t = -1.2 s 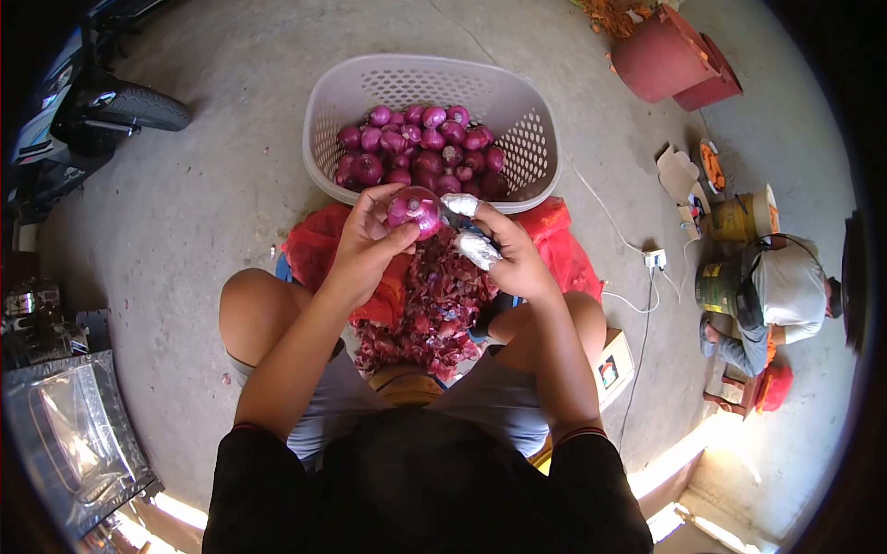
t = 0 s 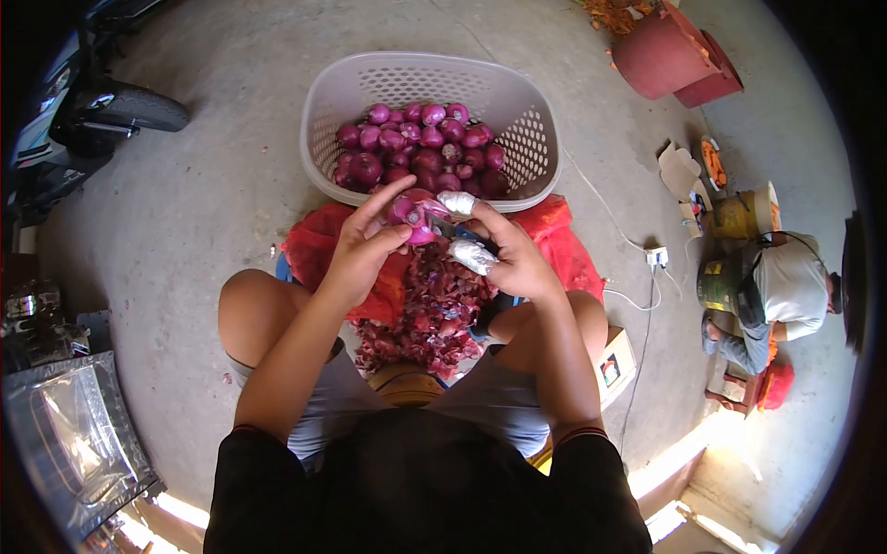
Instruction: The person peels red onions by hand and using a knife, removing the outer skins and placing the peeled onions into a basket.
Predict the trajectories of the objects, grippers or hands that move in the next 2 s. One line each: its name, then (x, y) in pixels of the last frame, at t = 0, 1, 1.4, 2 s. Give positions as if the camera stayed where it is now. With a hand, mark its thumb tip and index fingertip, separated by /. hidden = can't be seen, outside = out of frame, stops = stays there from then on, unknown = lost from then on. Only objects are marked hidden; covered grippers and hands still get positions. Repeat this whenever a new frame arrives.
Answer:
small dark-bladed knife: (462, 233) (473, 211) (479, 207) (438, 232)
right hand: (468, 257)/(454, 205) (477, 232)/(470, 190) (474, 233)/(471, 186) (441, 255)/(442, 197)

